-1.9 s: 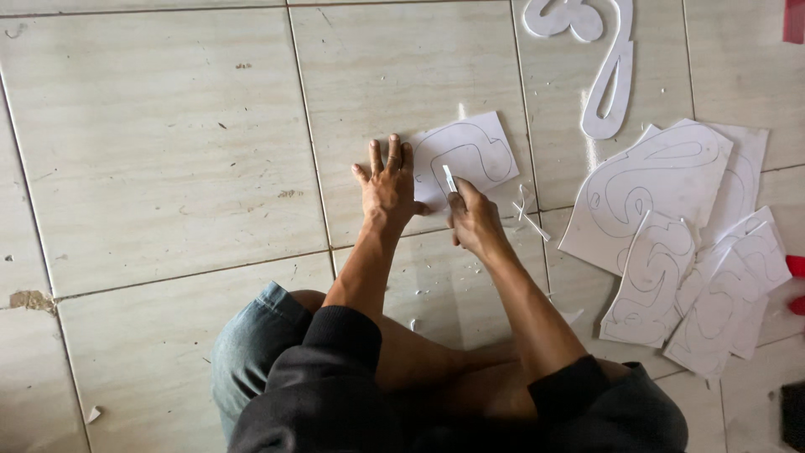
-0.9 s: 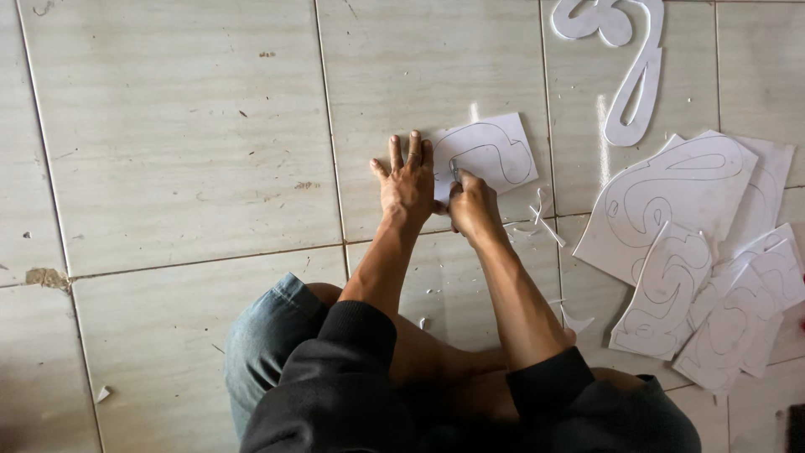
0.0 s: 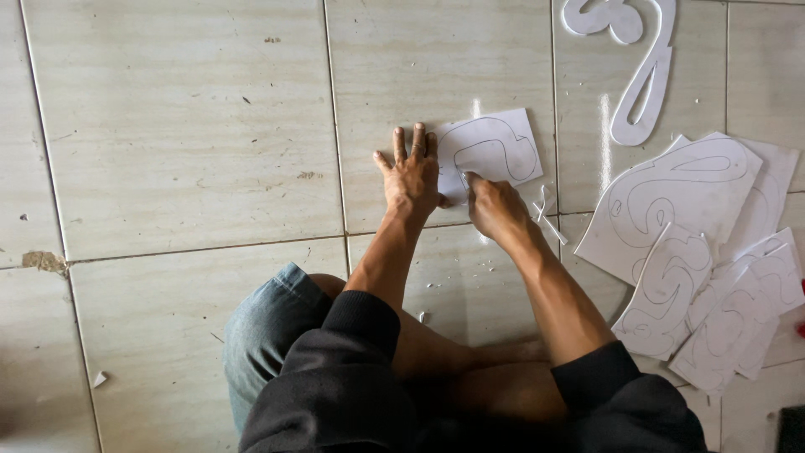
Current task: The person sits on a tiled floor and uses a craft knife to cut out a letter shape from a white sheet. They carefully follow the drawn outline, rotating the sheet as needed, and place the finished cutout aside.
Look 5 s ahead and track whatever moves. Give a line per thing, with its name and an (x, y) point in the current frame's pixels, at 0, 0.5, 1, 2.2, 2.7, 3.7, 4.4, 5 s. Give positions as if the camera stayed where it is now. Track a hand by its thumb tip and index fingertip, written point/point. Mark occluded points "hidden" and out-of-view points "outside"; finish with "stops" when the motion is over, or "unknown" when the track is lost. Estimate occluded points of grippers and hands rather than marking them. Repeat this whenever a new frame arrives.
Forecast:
white sheet with drawn C-shaped letter: (484, 152) (487, 155) (501, 164) (494, 158) (496, 157) (492, 158) stops
silver craft knife: (467, 180) (477, 208) (532, 197) (507, 169) (487, 165) (484, 168) (483, 171) (486, 180)
left hand: (447, 208)/(430, 138) (447, 208)/(431, 137) (446, 205)/(447, 146) (472, 226)/(466, 151) (481, 228)/(465, 162) stops
right hand: (473, 193)/(465, 186) (488, 228)/(482, 219) (527, 207)/(526, 188) (509, 177)/(501, 167) (486, 178)/(481, 171) (485, 177)/(479, 179) (490, 189)/(484, 186) (493, 198)/(488, 197)

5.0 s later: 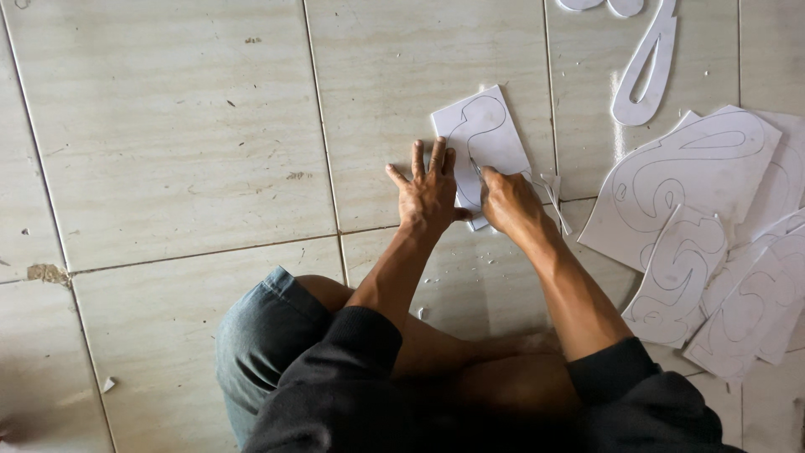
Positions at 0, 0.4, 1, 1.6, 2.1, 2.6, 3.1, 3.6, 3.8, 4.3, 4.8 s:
silver craft knife: (478, 171) (484, 181) (489, 190) (494, 195) (495, 195) (489, 160) (482, 155) (479, 157) (480, 159) (485, 175) (490, 190)
right hand: (486, 189)/(481, 188) (492, 194)/(487, 195) (502, 202)/(496, 204) (506, 211)/(496, 205) (512, 212)/(504, 209) (496, 171)/(488, 169) (486, 165)/(479, 162) (485, 163)/(477, 166) (487, 165)/(483, 162) (491, 187)/(483, 186) (502, 203)/(493, 197)

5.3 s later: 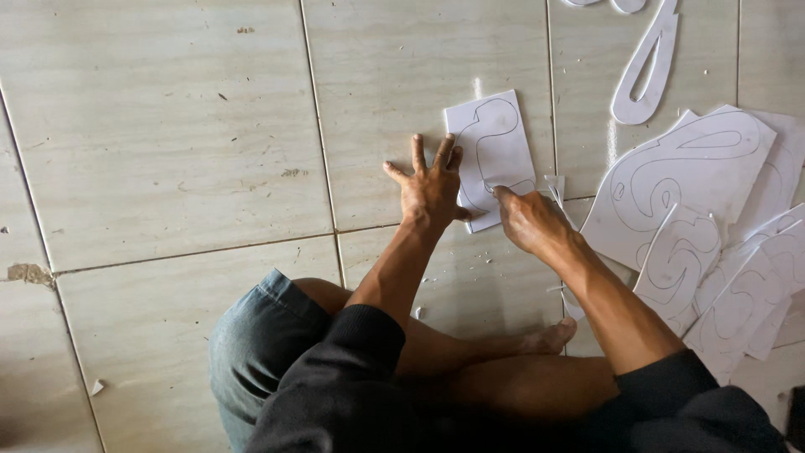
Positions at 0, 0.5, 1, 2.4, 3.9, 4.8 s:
white sheet with drawn C-shaped letter: (489, 157) (489, 158) (493, 158) (466, 141) (433, 154) (433, 156)
silver craft knife: (491, 190) (492, 193) (504, 201) (447, 179) (478, 148) (462, 148)
left hand: (470, 224)/(458, 153) (470, 224)/(458, 153) (470, 223)/(463, 151) (424, 195)/(418, 142) (406, 204)/(437, 152) (421, 208)/(440, 147)
right hand: (508, 208)/(497, 199) (509, 212)/(498, 203) (518, 214)/(508, 208) (444, 192)/(439, 185) (491, 168)/(478, 147) (487, 170)/(472, 161)

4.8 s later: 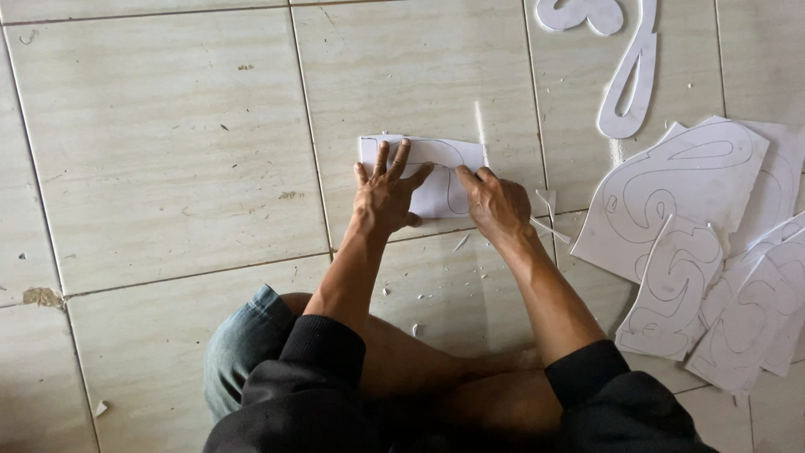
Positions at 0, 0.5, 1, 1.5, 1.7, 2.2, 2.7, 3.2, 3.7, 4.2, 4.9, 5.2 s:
silver craft knife: (452, 169) (455, 172) (457, 180) (456, 187) (455, 187) (452, 191) (451, 201) (452, 210) (456, 219) (463, 183) (458, 186) (455, 203)
right hand: (477, 188)/(462, 180) (480, 195)/(462, 185) (472, 204)/(461, 191) (465, 206)/(460, 202) (459, 206)/(456, 201) (454, 206)/(452, 200) (452, 214)/(451, 208) (456, 230)/(456, 217) (467, 243)/(464, 230) (463, 206)/(460, 189) (464, 204)/(459, 202) (454, 215)/(451, 216)

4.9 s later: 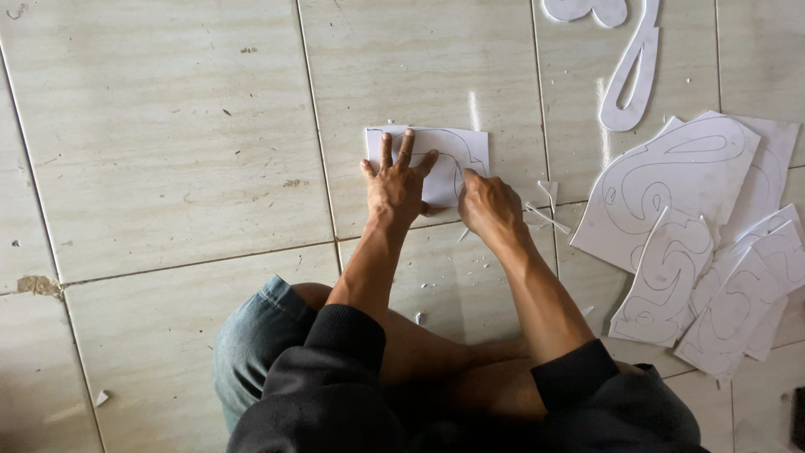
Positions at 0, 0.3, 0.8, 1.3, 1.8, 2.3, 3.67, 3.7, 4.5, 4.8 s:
white sheet with drawn C-shaped letter: (428, 167) (428, 167) (430, 166) (431, 168) (431, 168) (431, 168) (430, 166) (431, 167) (429, 176) (479, 179)
silver craft knife: (463, 175) (460, 192) (473, 227) (468, 171) (465, 167) (464, 169) (457, 196) (457, 197) (492, 204) (543, 191)
left hand: (429, 215)/(435, 155) (426, 213)/(435, 156) (429, 213)/(436, 152) (421, 219)/(439, 161) (422, 220)/(438, 160) (423, 217)/(438, 159) (420, 218)/(438, 159) (420, 218)/(438, 159) (436, 192)/(437, 125) (458, 162)/(451, 151)
right hand: (469, 193)/(463, 191) (460, 205)/(455, 205) (488, 248)/(481, 243) (478, 189)/(469, 176) (480, 187)/(473, 185) (481, 187)/(471, 187) (454, 204)/(450, 215) (453, 206)/(449, 216) (476, 211)/(475, 215) (519, 188)/(532, 181)

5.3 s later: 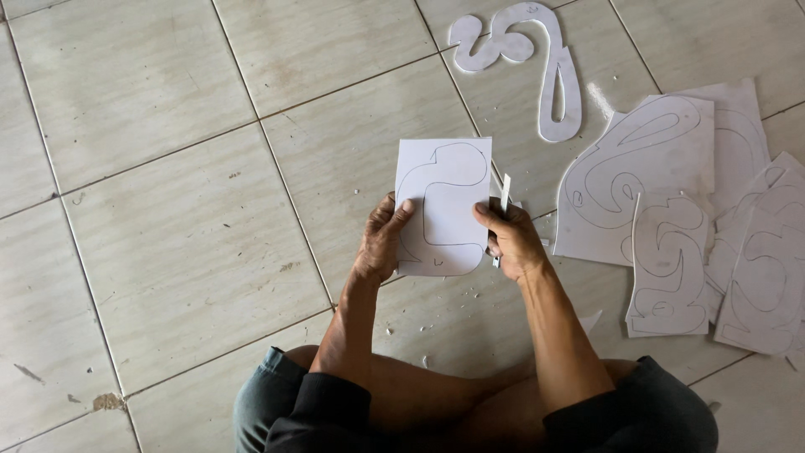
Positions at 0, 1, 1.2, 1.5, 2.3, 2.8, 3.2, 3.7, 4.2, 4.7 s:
white sheet with drawn C-shaped letter: (434, 206) (391, 189) (388, 187) (371, 201) stops
silver craft knife: (504, 201) (522, 183) (501, 196) (461, 214) (422, 231) (421, 232) (422, 233) (424, 235) (424, 239) (435, 244)
left hand: (413, 199)/(416, 200) (387, 197)/(389, 191) (387, 196)/(388, 191) (374, 214)/(338, 175) (384, 254)/(401, 223) (389, 254)/(403, 223) (397, 253)/(401, 222) stops
right hand: (474, 205)/(480, 215) (514, 185)/(502, 183) (475, 208)/(475, 200) (461, 227)/(455, 214) (434, 250)/(429, 233) (438, 251)/(430, 237) (440, 253)/(430, 239) (438, 256)/(430, 238) (435, 261)/(431, 243) (449, 270)/(442, 246)

